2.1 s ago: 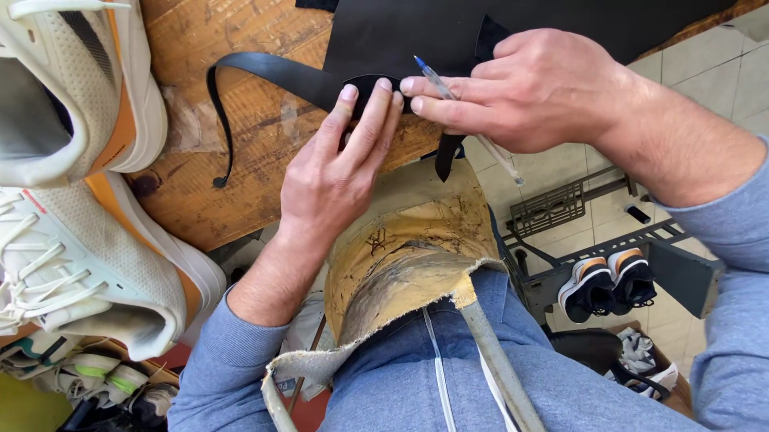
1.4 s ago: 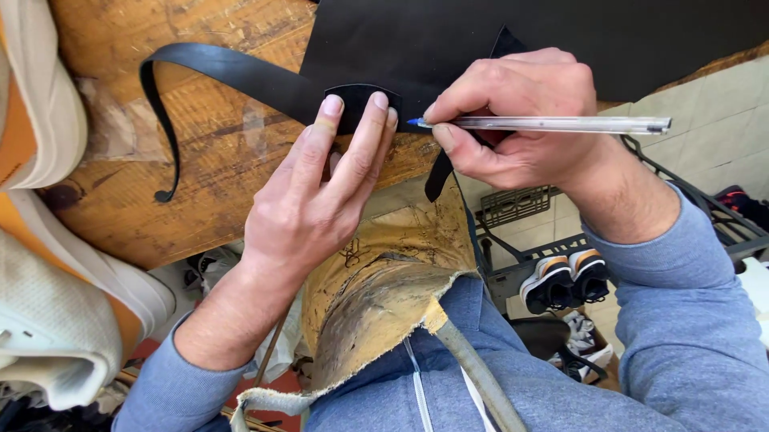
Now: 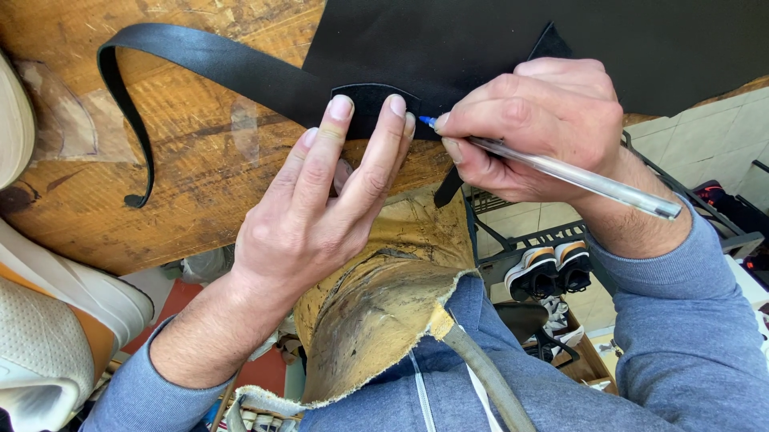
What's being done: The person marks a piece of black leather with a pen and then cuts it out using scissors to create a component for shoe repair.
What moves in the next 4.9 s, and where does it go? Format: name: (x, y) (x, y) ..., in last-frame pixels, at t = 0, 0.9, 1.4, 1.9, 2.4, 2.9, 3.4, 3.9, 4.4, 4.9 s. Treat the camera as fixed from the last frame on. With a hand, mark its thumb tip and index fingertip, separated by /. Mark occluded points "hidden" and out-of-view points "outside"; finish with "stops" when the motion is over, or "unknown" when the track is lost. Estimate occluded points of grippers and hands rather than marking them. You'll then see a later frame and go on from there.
clear ballpoint pen with blue tip: (548, 166) (544, 177) (618, 199) (567, 147) (565, 147) (568, 144) (562, 150) (553, 162) (579, 170) (525, 161)
left hand: (339, 160)/(406, 116) (345, 157)/(409, 115) (342, 159)/(409, 116) (333, 154)/(404, 113) (340, 157)/(407, 115) (340, 157)/(407, 115) (340, 153)/(410, 115) (341, 153)/(411, 113) (341, 152)/(411, 114) (367, 175)/(411, 128)
right hand: (446, 136)/(438, 122) (445, 155)/(438, 138) (495, 161)/(488, 148) (447, 130)/(446, 115) (449, 124)/(447, 110) (449, 109)/(446, 105) (449, 131)/(443, 111) (444, 149)/(438, 131) (457, 153)/(446, 143) (479, 126)/(446, 108)

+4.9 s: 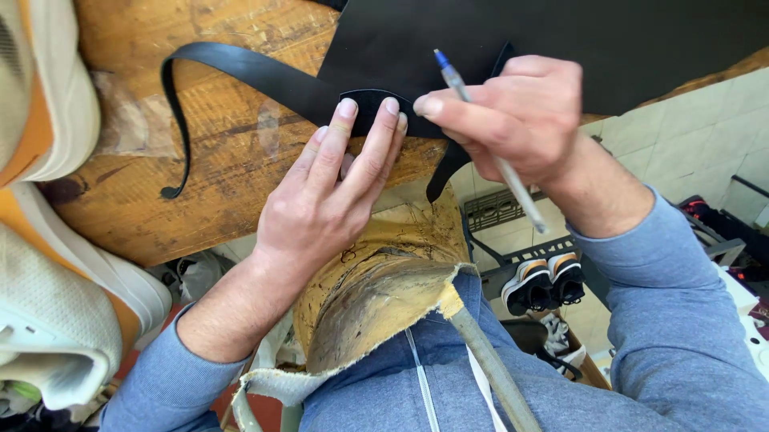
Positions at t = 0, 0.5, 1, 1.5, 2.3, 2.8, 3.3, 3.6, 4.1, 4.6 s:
clear ballpoint pen with blue tip: (489, 140) (464, 170) (466, 185) (469, 187) (474, 177) (473, 175) (469, 173) (500, 119) (398, 16) (384, 39)
left hand: (367, 160)/(401, 122) (371, 179)/(396, 128) (355, 186)/(373, 153) (424, 196)/(412, 155) (413, 167)/(391, 120) (406, 168)/(389, 118) (400, 172)/(378, 120) (394, 179)/(370, 123) (391, 172)/(373, 118) (387, 173)/(373, 116)
right hand: (453, 115)/(427, 102) (455, 149)/(407, 131) (467, 160)/(404, 136) (473, 168)/(407, 143) (481, 156)/(413, 133) (479, 156)/(412, 130) (455, 154)/(402, 132) (458, 144)/(424, 102) (336, 95)/(344, 84) (329, 102)/(340, 98)

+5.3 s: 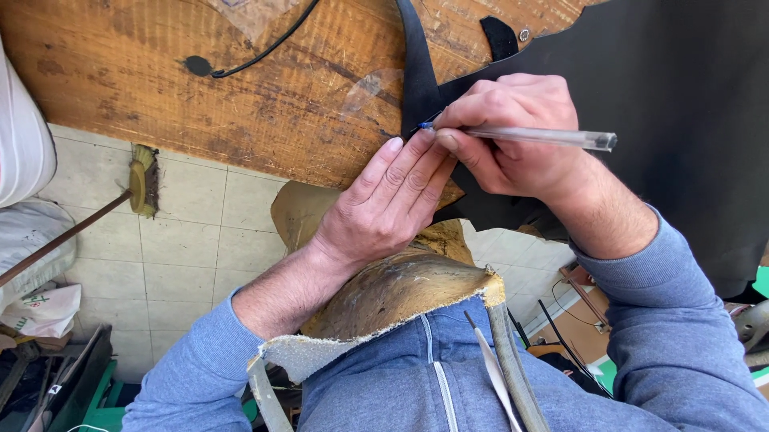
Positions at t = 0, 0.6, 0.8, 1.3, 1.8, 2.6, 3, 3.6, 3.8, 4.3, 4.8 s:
clear ballpoint pen with blue tip: (517, 134) (506, 142) (511, 141) (518, 137) (506, 144) (540, 122) (540, 124) (534, 126) (540, 123) (550, 115) (515, 137)
right hand: (442, 132)/(444, 122) (431, 138)/(431, 131) (437, 139)/(436, 134) (440, 131)/(444, 127) (432, 140)/(430, 134) (458, 122)/(458, 119) (460, 117)/(463, 113) (457, 121)/(455, 119) (462, 115)/(463, 113) (468, 107)/(473, 109) (441, 133)/(441, 126)

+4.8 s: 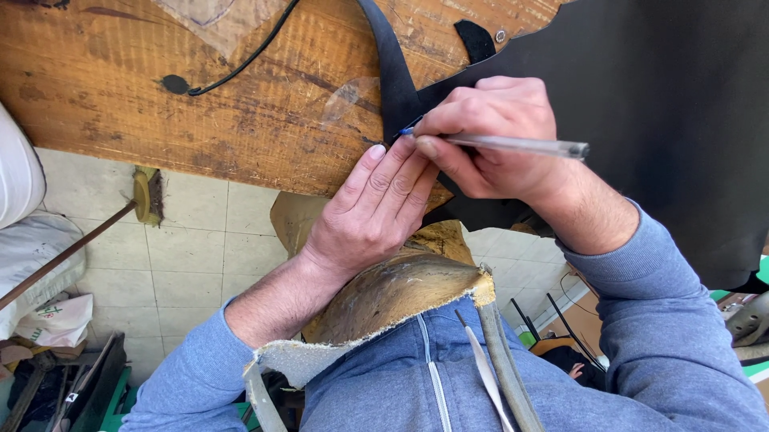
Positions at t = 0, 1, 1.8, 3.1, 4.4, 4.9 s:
clear ballpoint pen with blue tip: (494, 140) (533, 119) (531, 127) (504, 123) (507, 232) (499, 244)
left hand: (425, 198)/(436, 156) (430, 196)/(445, 148) (430, 195)/(444, 147) (424, 197)/(441, 149) (445, 207)/(462, 156) (450, 204)/(481, 169)
right hand: (420, 139)/(421, 131) (454, 114)/(457, 113) (454, 117)/(454, 114) (429, 122)/(431, 119) (487, 211)/(468, 196) (511, 230)/(487, 203)

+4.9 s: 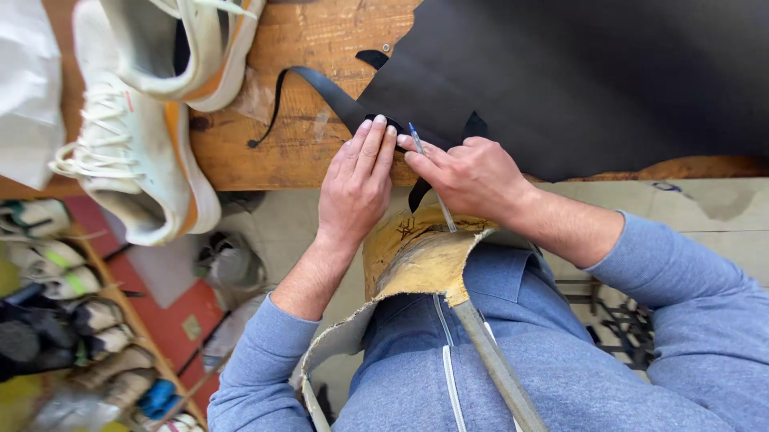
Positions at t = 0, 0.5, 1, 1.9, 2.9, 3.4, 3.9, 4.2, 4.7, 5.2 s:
clear ballpoint pen with blue tip: (433, 178) (435, 186) (423, 188) (424, 196) (423, 196) (422, 194) (423, 192) (423, 192) (425, 194) (428, 244)
left hand: (387, 160)/(392, 129) (334, 103)/(362, 88) (379, 95)/(380, 100) (372, 133)/(373, 134) (369, 131)/(373, 132) (379, 131)/(380, 131) (376, 127)/(373, 124) (375, 126)/(377, 124) (376, 127)/(376, 124) (375, 119)/(367, 112)
right hand: (436, 164)/(406, 150) (449, 177)/(418, 161) (441, 178)/(408, 162) (428, 180)/(402, 156) (423, 175)/(406, 163) (430, 175)/(403, 161) (430, 177)/(404, 160) (432, 177)/(405, 161) (428, 179)/(406, 164) (412, 205)/(418, 198)

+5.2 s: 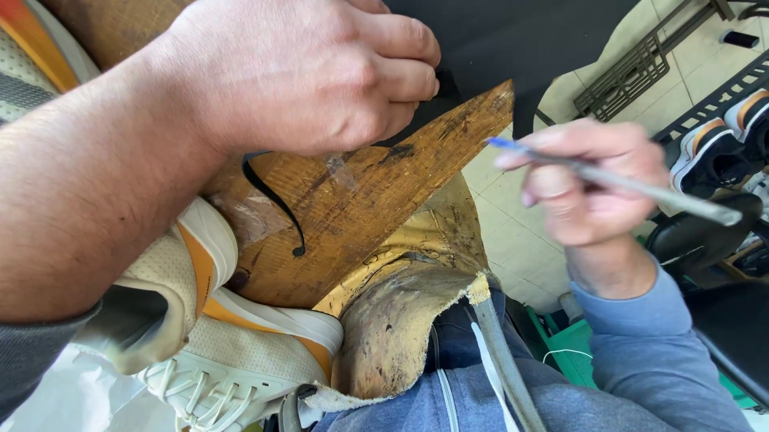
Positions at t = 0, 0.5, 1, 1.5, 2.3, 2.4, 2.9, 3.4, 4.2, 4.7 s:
clear ballpoint pen with blue tip: (613, 180) (501, 174) (498, 174) (492, 175) (487, 182) (492, 180) (503, 171) (495, 173) (490, 176) (498, 173)
left hand: (382, 94)/(363, 96) (391, 107)/(359, 109) (393, 106)/(364, 108) (397, 108)/(367, 109) (398, 109)/(368, 109) (396, 104)/(367, 106) (391, 106)/(357, 110) (393, 105)/(356, 110) (396, 104)/(360, 111) (391, 101)/(361, 109)
right hand: (531, 147)/(528, 128) (424, 147)/(434, 136) (420, 146)/(427, 135) (417, 147)/(425, 134) (413, 159)/(418, 140) (416, 155)/(421, 142) (430, 145)/(434, 130) (426, 145)/(426, 128) (423, 148)/(426, 131) (429, 144)/(440, 122)

